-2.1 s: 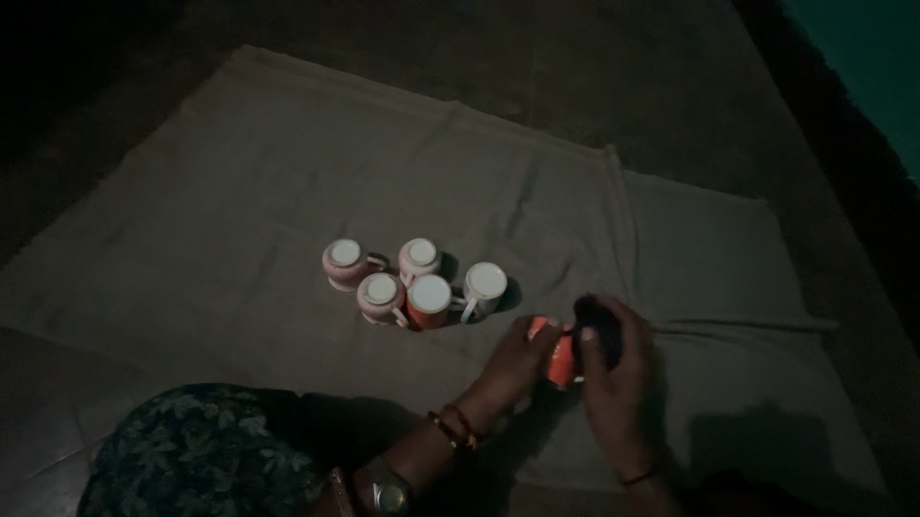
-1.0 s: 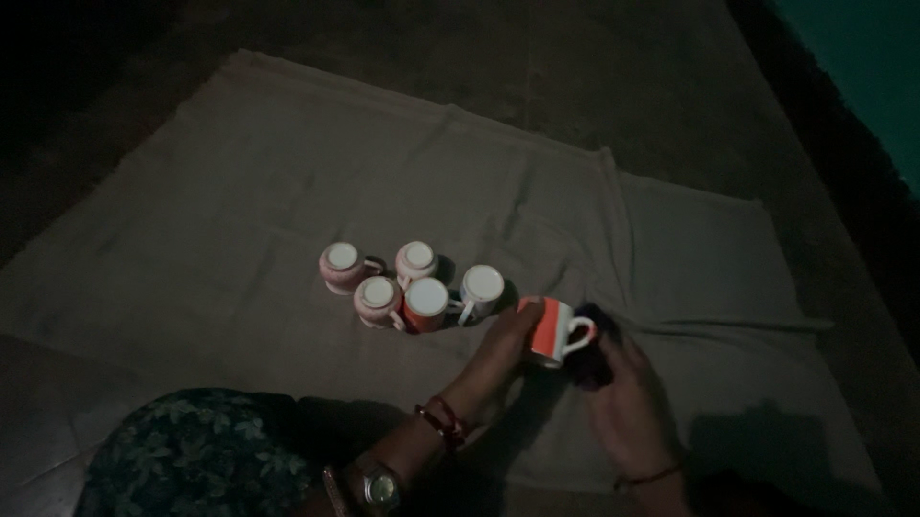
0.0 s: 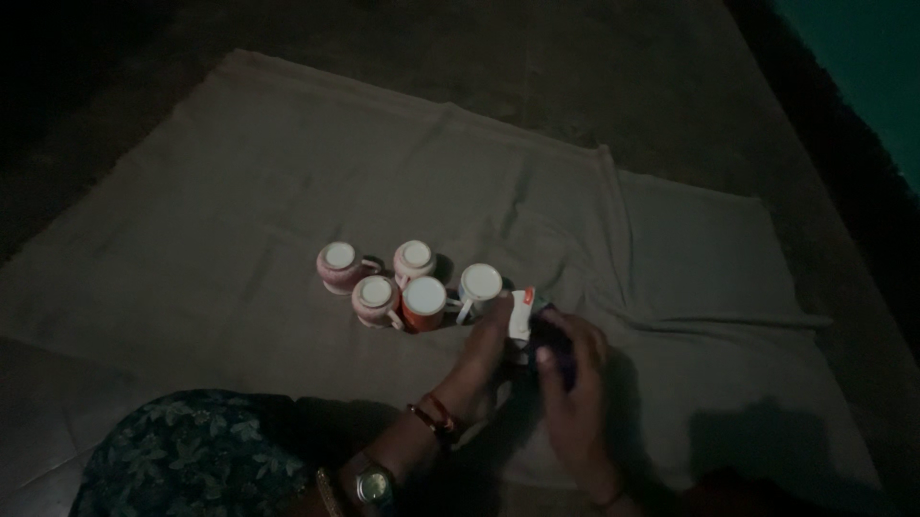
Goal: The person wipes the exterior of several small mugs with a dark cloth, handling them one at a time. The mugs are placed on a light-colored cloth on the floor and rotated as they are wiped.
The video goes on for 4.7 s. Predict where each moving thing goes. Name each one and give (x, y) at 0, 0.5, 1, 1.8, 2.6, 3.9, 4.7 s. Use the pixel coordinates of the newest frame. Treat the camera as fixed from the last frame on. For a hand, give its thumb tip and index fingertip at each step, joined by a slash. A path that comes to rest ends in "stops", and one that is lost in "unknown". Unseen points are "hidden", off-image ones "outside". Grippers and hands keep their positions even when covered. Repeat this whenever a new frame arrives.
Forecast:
orange and white mug with lettering: (522, 325) (554, 343) (533, 323) (532, 326) (524, 325) (555, 333) (554, 330)
dark wiping cloth: (553, 349) (600, 340) (563, 344) (565, 345) (552, 348) (599, 342) (597, 335)
left hand: (501, 293)/(533, 311) (560, 318)/(551, 323) (523, 298)/(546, 308) (527, 298)/(549, 310) (515, 288)/(546, 320) (532, 297)/(551, 301) (524, 283)/(559, 310)
right hand: (544, 348)/(553, 317) (602, 329)/(610, 310) (553, 346)/(564, 313) (553, 345)/(564, 314) (547, 352)/(556, 318) (604, 321)/(592, 307) (595, 326)/(596, 300)

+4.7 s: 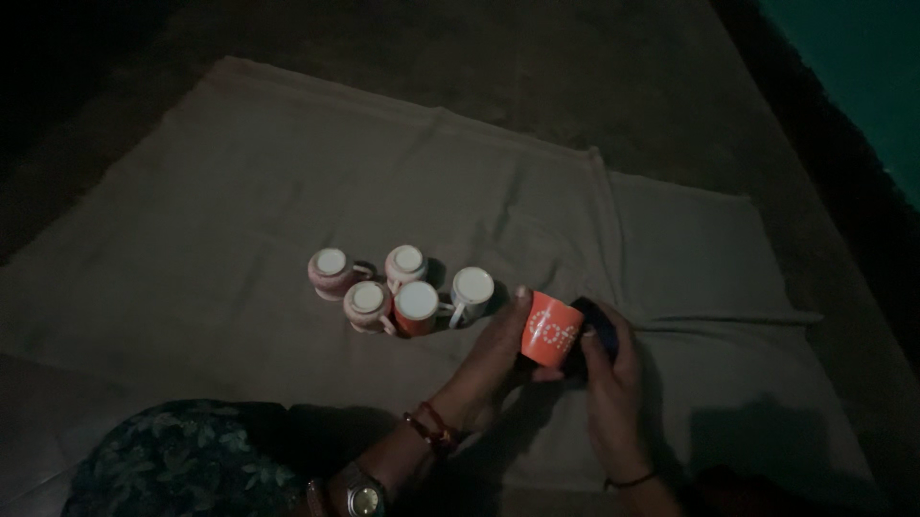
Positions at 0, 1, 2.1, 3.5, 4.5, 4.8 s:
orange and white mug with lettering: (551, 330) (545, 322) (527, 331) (526, 331) (519, 329) (545, 343)
dark wiping cloth: (594, 335) (591, 334) (548, 348) (551, 345) (533, 349) (594, 327)
left hand: (521, 284)/(556, 310) (522, 287)/(550, 304) (528, 295)/(551, 313) (532, 305)/(532, 315) (517, 293)/(517, 295) (556, 310)/(549, 322)
right hand: (592, 326)/(593, 300) (579, 327)/(587, 302) (543, 351)/(548, 312) (537, 354)/(560, 309) (520, 363)/(539, 315) (587, 329)/(597, 303)

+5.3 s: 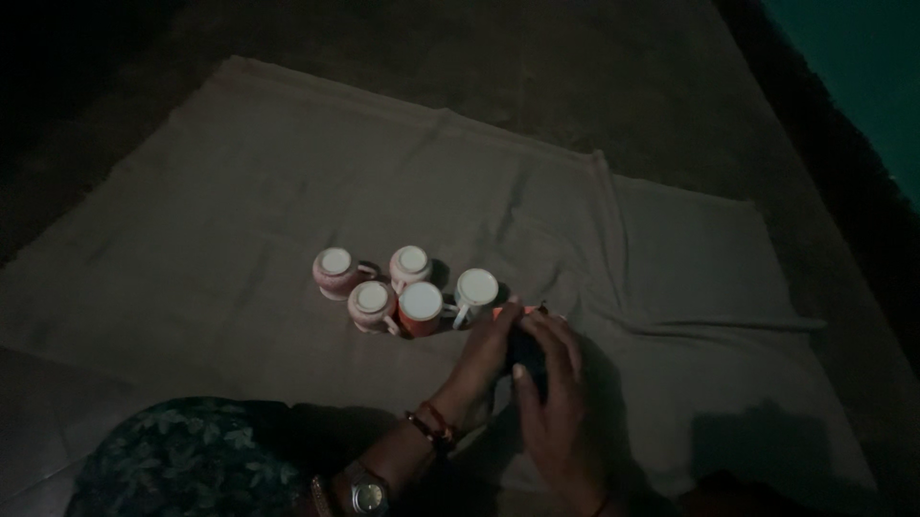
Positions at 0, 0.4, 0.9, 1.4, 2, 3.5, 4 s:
orange and white mug with lettering: (520, 336) (548, 348) (521, 334) (535, 344) (546, 352) (536, 338) (528, 331)
dark wiping cloth: (529, 358) (597, 332) (543, 347) (571, 337) (590, 333) (580, 339) (560, 348)
left hand: (516, 297)/(538, 313) (556, 317)/(550, 317) (522, 300)/(521, 307) (517, 310)/(527, 329) (542, 317)/(536, 319) (499, 296)/(538, 317) (500, 294)/(535, 321)
right hand: (521, 364)/(530, 318) (591, 327)/(602, 299) (542, 356)/(554, 316) (560, 340)/(575, 306) (595, 322)/(598, 298) (575, 333)/(581, 306) (558, 347)/(568, 314)

